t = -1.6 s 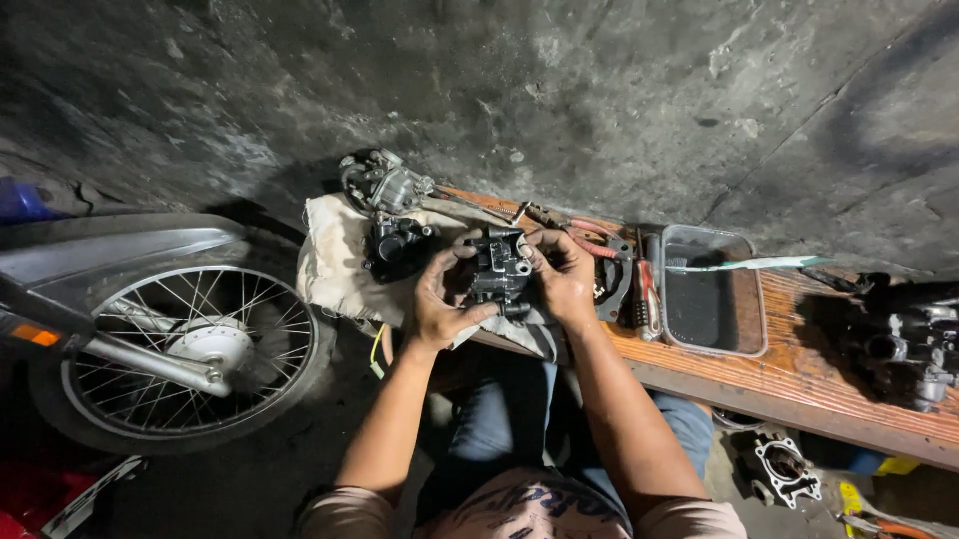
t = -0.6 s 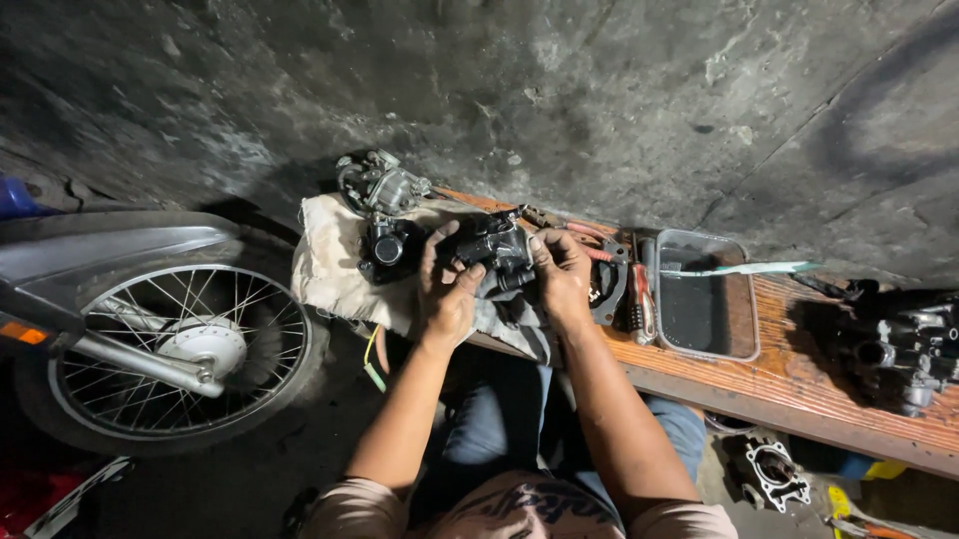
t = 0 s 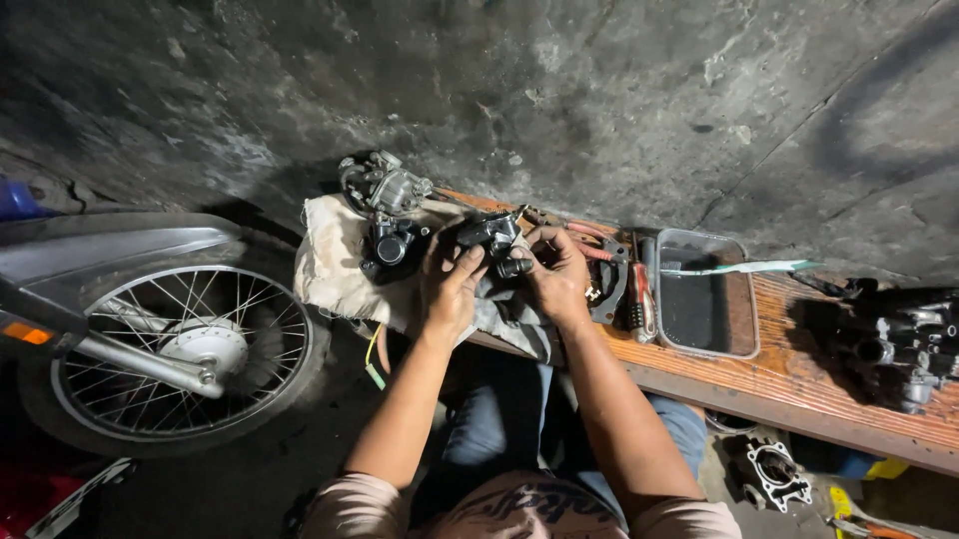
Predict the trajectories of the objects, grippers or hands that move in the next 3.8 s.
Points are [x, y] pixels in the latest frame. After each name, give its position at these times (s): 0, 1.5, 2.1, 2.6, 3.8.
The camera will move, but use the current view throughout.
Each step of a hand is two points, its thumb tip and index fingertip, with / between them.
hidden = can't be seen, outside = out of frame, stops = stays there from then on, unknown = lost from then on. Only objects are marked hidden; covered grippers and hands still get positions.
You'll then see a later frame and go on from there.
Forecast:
grey rag: [506, 317] [506, 317] [522, 296] [523, 309] [533, 289]
left hand: [482, 245]/[456, 221] [490, 253]/[461, 234] [496, 261]/[449, 225] [502, 254]/[487, 236] [442, 242]/[480, 246]
right hand: [515, 248]/[529, 237] [513, 259]/[521, 216] [537, 240]/[529, 253] [519, 259]/[506, 245] [556, 236]/[563, 232]

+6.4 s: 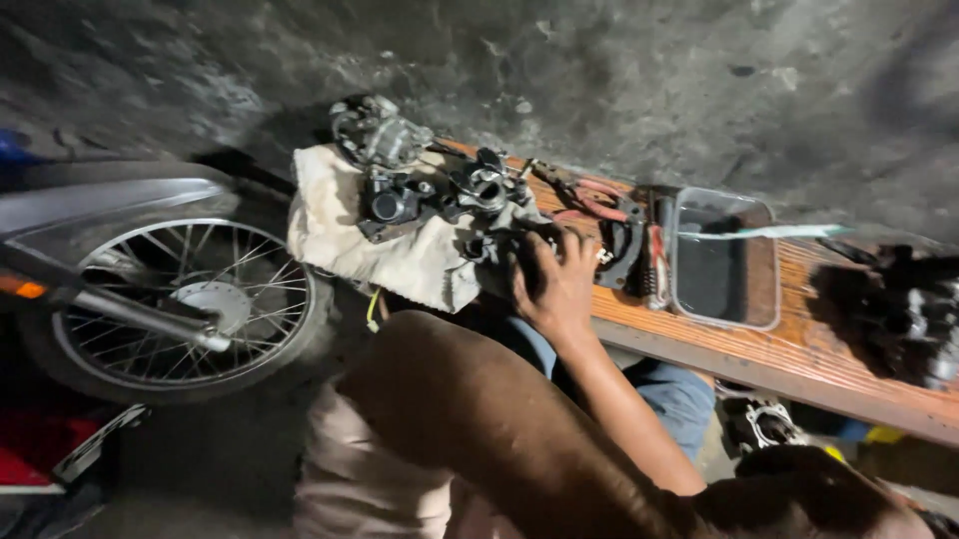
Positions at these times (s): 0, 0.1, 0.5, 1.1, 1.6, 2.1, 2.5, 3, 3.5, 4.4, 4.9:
grey rag: [494, 252] [487, 251] [509, 237] stops
curved metal bracket: [629, 247] [629, 247] [632, 234] [627, 238] [621, 232] [614, 222] [612, 223] [612, 200] [605, 195] [696, 177] [743, 190]
green and white toothbrush: [764, 232] [764, 232] [764, 232] [736, 229] [738, 223] [747, 234] [750, 229] [752, 229] [752, 231] [777, 238] [801, 226]
right hand: [514, 267]/[526, 238] [516, 268]/[526, 237] [520, 313]/[523, 281] [742, 245]/[750, 220] [753, 244]/[756, 231] [772, 256]/[763, 237] [753, 259]/[762, 233] [752, 250]/[764, 231] [754, 250]/[766, 231] [784, 260]/[787, 245] [805, 238]/[809, 232]

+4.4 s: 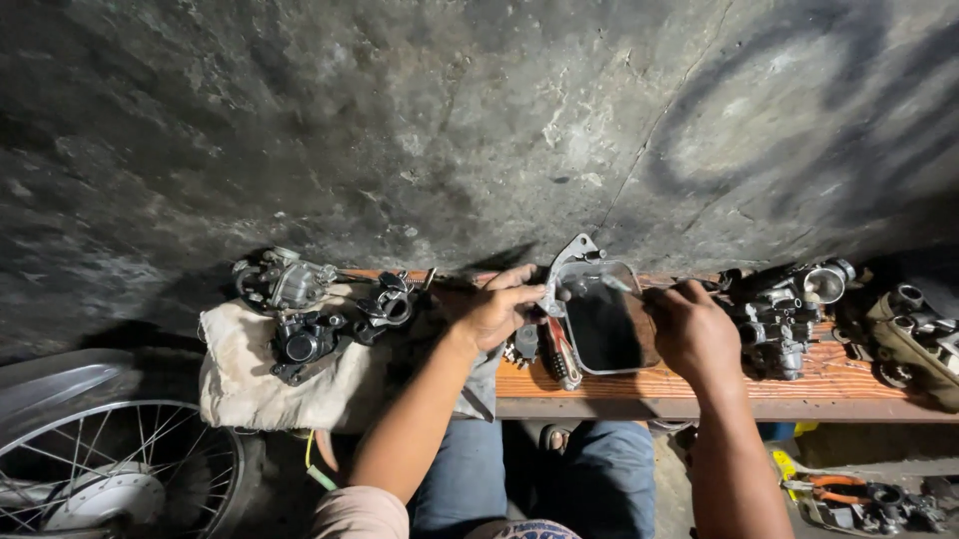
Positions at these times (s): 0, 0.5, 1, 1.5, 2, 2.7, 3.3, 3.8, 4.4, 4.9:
curved metal bracket: [559, 266] [596, 269] [599, 266] [598, 271] [595, 268] [578, 265] [589, 273] [591, 266] [594, 270] [582, 266]
green and white toothbrush: [641, 295] [649, 285] [631, 304] [623, 312] [624, 306] [637, 330] [627, 269] [645, 282] [648, 290] [615, 309]
left hand: [554, 288]/[551, 274] [591, 305]/[597, 271] [590, 301]/[596, 267] [594, 309]/[595, 271] [591, 306]/[592, 267] [587, 269]/[592, 265] [587, 277]/[588, 273] [589, 274]/[592, 265] [595, 273]/[598, 271] [585, 274]/[587, 270]
right hand: [652, 311]/[650, 299] [654, 294]/[655, 289] [638, 312]/[638, 311] [641, 325]/[638, 322] [638, 320]/[638, 316] [649, 336]/[650, 328] [635, 284]/[640, 285] [655, 297]/[658, 296] [659, 300]/[658, 295] [636, 321]/[634, 319]

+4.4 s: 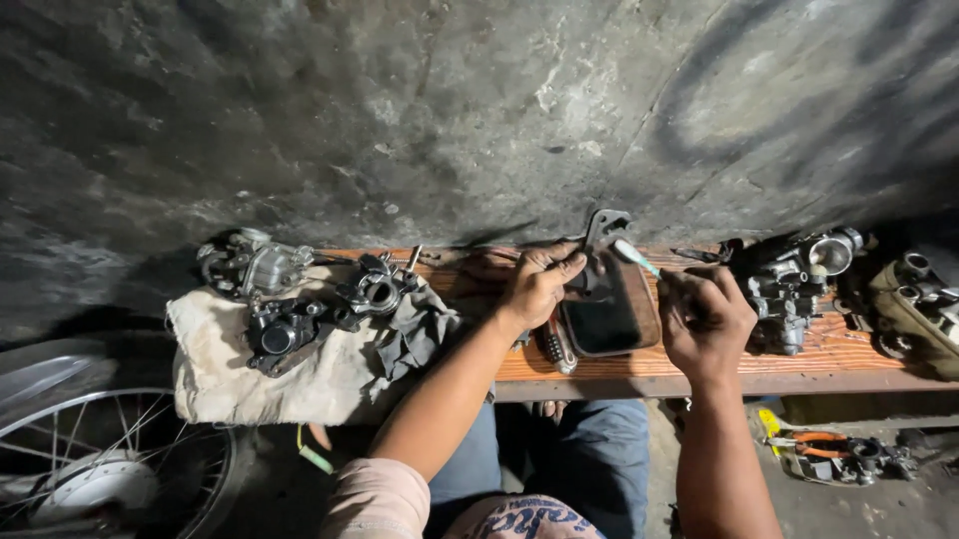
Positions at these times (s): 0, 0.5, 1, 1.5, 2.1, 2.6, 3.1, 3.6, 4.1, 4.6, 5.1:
green and white toothbrush: [653, 271] [617, 290] [618, 265] [643, 263] [651, 282] [622, 294] [641, 244] [627, 287] [629, 244] [630, 243] [634, 261]
right hand: [664, 280]/[663, 276] [638, 303]/[636, 301] [628, 275]/[627, 277] [654, 276]/[655, 278] [665, 295]/[662, 294] [636, 307]/[636, 305] [652, 253]/[652, 252] [642, 295]/[640, 293] [634, 254]/[639, 251] [639, 255]/[645, 256] [644, 273]/[650, 276]

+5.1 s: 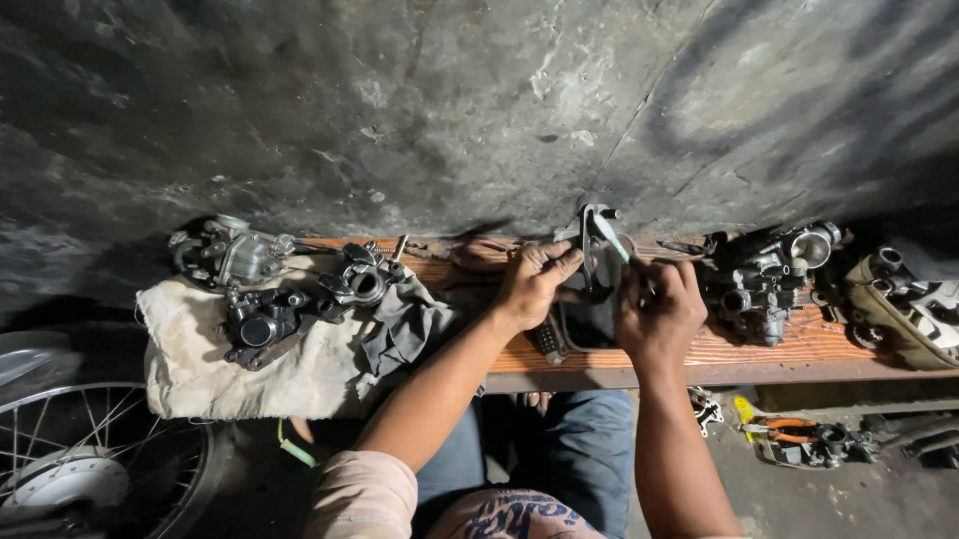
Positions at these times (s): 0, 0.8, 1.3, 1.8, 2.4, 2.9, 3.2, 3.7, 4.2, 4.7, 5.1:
curved metal bracket: [587, 246] [581, 243] [578, 247] [602, 252] [613, 261] [610, 260] [609, 262] [595, 248] [586, 250] stops
green and white toothbrush: [625, 255] [623, 258] [631, 300] [679, 269] [641, 271] [648, 284] [636, 266] [663, 274] [647, 253] [670, 259] [656, 256]
left hand: [584, 252]/[587, 251] [583, 247]/[586, 250] [586, 247]/[582, 245] [610, 277]/[602, 263] [617, 284]/[606, 276] [618, 282]/[605, 273] [617, 282]/[605, 272] [599, 269]/[593, 263] [583, 256]/[588, 254] stops
right hand: [634, 266]/[640, 270] [636, 283]/[642, 282] [634, 309]/[637, 298] [685, 280]/[690, 272] [647, 288]/[654, 294] [657, 292]/[663, 297] [648, 278]/[653, 280] [670, 287]/[676, 281] [651, 260]/[655, 255] [672, 267]/[677, 265] [660, 264]/[665, 268]

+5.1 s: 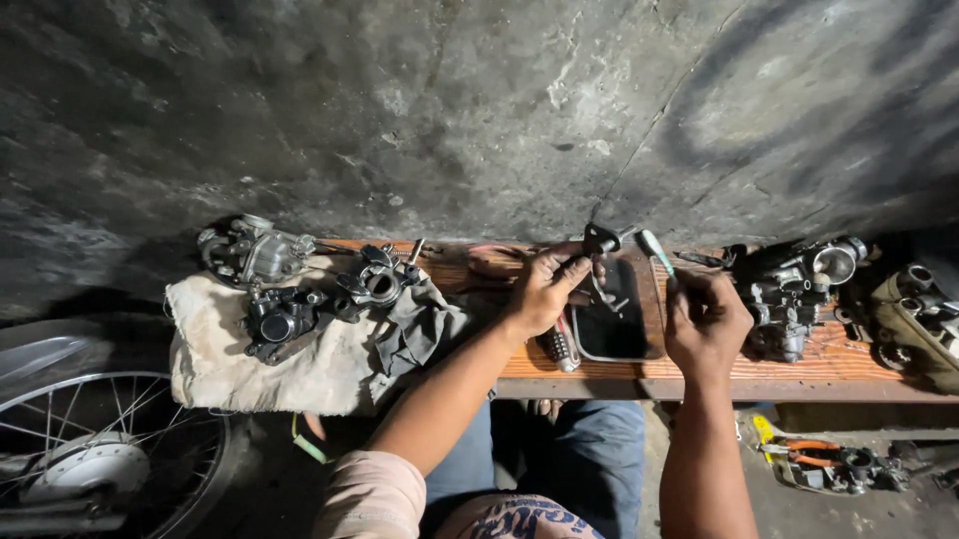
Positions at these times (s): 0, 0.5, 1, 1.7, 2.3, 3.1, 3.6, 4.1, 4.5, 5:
curved metal bracket: [593, 262] [576, 258] [591, 280] stops
green and white toothbrush: [668, 268] [667, 278] [632, 267] [639, 265] [644, 264] [634, 243] [638, 254] [650, 256] [635, 269] [639, 265]
left hand: [593, 260]/[599, 259] [576, 248]/[584, 246] [594, 278]/[592, 274] [598, 275]/[603, 269] [583, 256]/[594, 269] [577, 255]/[604, 258] [585, 267]/[605, 264] [581, 268]/[604, 259] [573, 271]/[596, 261] [572, 270]/[595, 259]
right hand: [673, 276]/[678, 280] [674, 282]/[675, 282] [645, 276]/[647, 275] [648, 323]/[646, 314] [653, 269]/[652, 264] [638, 253]/[644, 244] [641, 259]/[656, 254] [646, 261]/[667, 260] [629, 275]/[651, 271] [632, 272]/[650, 266]

